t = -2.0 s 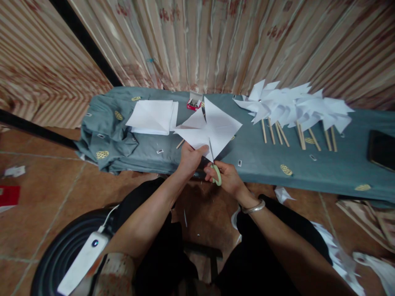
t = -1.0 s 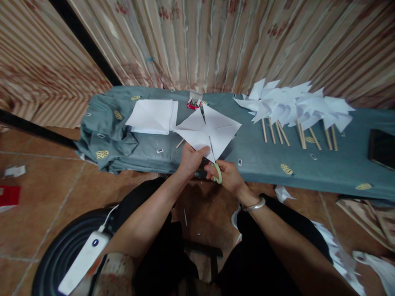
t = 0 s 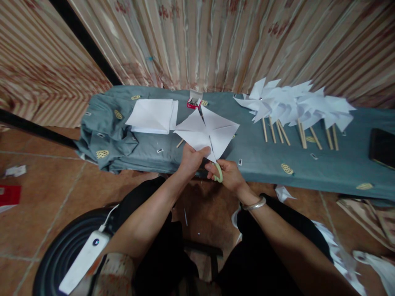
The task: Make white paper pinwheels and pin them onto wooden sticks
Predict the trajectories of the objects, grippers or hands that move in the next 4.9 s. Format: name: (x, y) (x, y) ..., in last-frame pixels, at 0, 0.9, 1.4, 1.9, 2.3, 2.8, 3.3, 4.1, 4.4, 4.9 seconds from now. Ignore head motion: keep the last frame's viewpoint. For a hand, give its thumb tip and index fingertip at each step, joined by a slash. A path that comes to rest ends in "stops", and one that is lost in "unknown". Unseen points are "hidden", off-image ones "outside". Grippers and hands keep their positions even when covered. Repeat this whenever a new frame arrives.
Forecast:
white paper square with diagonal slits: (207, 132) (204, 129) (218, 132) (230, 134) (229, 134) (227, 132) stops
green-handled scissors: (215, 164) (221, 172) (262, 149) (263, 141) (263, 136) (266, 141) stops
green and white glue stick: hidden hidden (188, 120) (188, 120) (188, 120) (188, 120) (188, 120) (222, 132) (224, 135) (244, 130)
white glue stick cap: hidden hidden (178, 126) (178, 126) (178, 126) (178, 126) (189, 130) (209, 137) (211, 139) (195, 133)
left hand: (211, 148)/(206, 148) (209, 144)/(203, 138) (224, 144)/(216, 136) (237, 143)/(228, 137) (211, 138)/(206, 125) (206, 140)/(212, 136) (181, 128)/(181, 117) (216, 139)/(218, 134) (219, 142)/(220, 136) (198, 135)/(200, 128)
right hand: (205, 164)/(209, 174) (211, 179)/(214, 178) (260, 156)/(268, 148) (267, 146)/(272, 141) (261, 138)/(259, 134) (233, 139)/(229, 134) (228, 139)/(224, 134) (222, 133)/(220, 132) (226, 132)/(224, 132) (248, 121)/(244, 130)

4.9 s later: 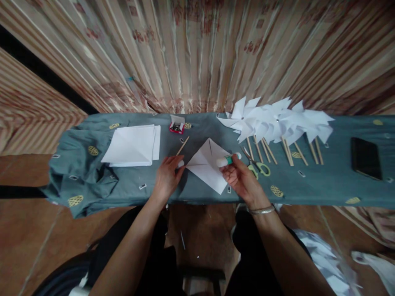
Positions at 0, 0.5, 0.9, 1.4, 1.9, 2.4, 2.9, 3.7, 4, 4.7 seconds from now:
green and white glue stick: (229, 160) (228, 162) (215, 163) (204, 167) (196, 179) (192, 179) (192, 179) (234, 161) (234, 157) (230, 156)
left hand: (183, 166)/(185, 157) (188, 166)/(189, 155) (208, 174)/(206, 166) (198, 171)/(196, 167) (192, 178)/(192, 171) (187, 176)/(189, 170) (187, 176)/(190, 168) (200, 181)/(206, 171) (214, 181)/(218, 171) (214, 182)/(217, 172)
right hand: (232, 154)/(229, 161) (226, 160)/(227, 161) (212, 167)/(215, 160) (215, 170)/(209, 164) (201, 188)/(200, 177) (198, 191)/(196, 180) (199, 192)/(197, 180) (239, 159)/(238, 161) (237, 152)/(238, 156) (229, 150)/(229, 154)

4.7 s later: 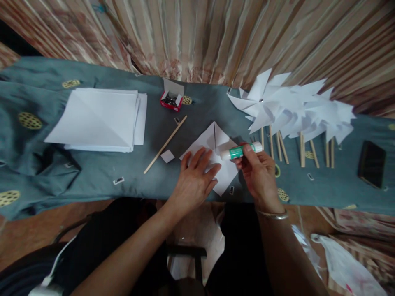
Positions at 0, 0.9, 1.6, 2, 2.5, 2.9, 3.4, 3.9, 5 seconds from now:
green and white glue stick: (241, 151) (235, 149) (230, 148) (232, 150) (235, 152) (238, 150) (233, 149) (237, 154) (224, 170)
white glue stick cap: (167, 155) (167, 155) (167, 155) (167, 155) (167, 155) (167, 155) (167, 155) (167, 155) (187, 166)
left hand: (214, 180)/(219, 168) (215, 181)/(220, 168) (215, 181)/(220, 168) (215, 180)/(221, 169) (216, 181)/(221, 170) (216, 181)/(220, 170) (216, 181)/(221, 170) (216, 182)/(220, 170) (190, 176)/(187, 163)
right hand: (244, 144)/(241, 149) (231, 144)/(234, 149) (225, 148)/(227, 145) unknown

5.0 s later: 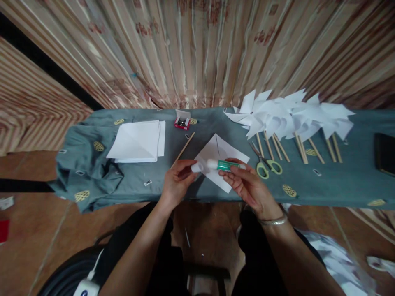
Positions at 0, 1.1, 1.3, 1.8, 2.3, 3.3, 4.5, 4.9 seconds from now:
green and white glue stick: (225, 166) (220, 178) (216, 180) (167, 151) (169, 155) stops
white glue stick cap: (197, 167) (202, 180) (199, 183) (155, 162) (160, 164) stops
left hand: (199, 173)/(196, 164) (202, 186)/(204, 176) (203, 188)/(205, 178) (163, 163)/(160, 157) (206, 183)/(215, 175) (218, 183)/(221, 177) (217, 171)/(217, 167) (217, 170)/(218, 170)
right hand: (230, 167)/(227, 161) (218, 177)/(217, 173) (213, 180)/(213, 175) (230, 174)/(229, 163) (241, 178)/(231, 171) (237, 177)/(228, 173) (226, 171)/(225, 171) (226, 171)/(224, 171)

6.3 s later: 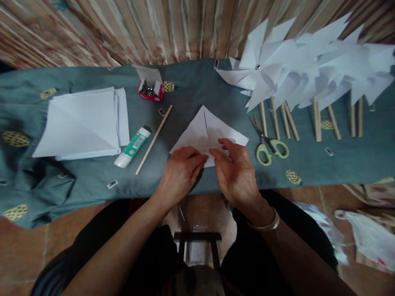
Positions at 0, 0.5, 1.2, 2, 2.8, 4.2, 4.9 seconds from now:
white paper square with diagonal slits: (208, 142) (207, 142) (209, 145) (203, 157) (199, 159) (199, 156) (198, 154)
left hand: (205, 161)/(208, 160) (204, 161)/(207, 160) (207, 167)/(207, 160) (212, 190)/(211, 179) (205, 190)/(208, 184) stops
right hand: (218, 162)/(208, 152) (216, 160)/(204, 150) (236, 145)/(230, 125) (232, 162)/(231, 148) (225, 177)/(218, 173) (212, 167)/(208, 170) (210, 171)/(195, 165)

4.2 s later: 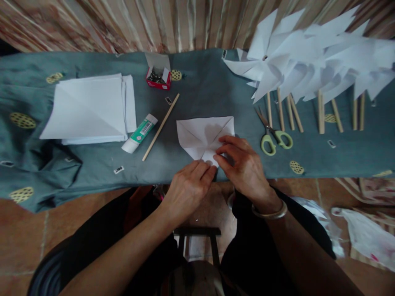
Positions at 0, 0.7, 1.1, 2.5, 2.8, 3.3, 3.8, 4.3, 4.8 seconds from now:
white paper square with diagonal slits: (206, 143) (205, 141) (205, 141) (212, 145) (215, 150) (210, 147) (210, 148) (208, 149) (207, 148)
left hand: (212, 176)/(215, 170) (212, 176)/(215, 171) (211, 175)/(213, 174) (188, 158)/(195, 154) (205, 174)/(214, 164) (209, 178)/(214, 170) (207, 180)/(209, 178) (209, 182)/(212, 179) (209, 182)/(210, 179)
right hand: (218, 154)/(214, 157) (216, 158)/(202, 151) (212, 161)/(199, 153) (247, 152)/(241, 148) (249, 158)/(243, 154) (254, 164)/(233, 153) (236, 170)/(233, 166) (221, 163)/(217, 164) (216, 154)/(214, 157)

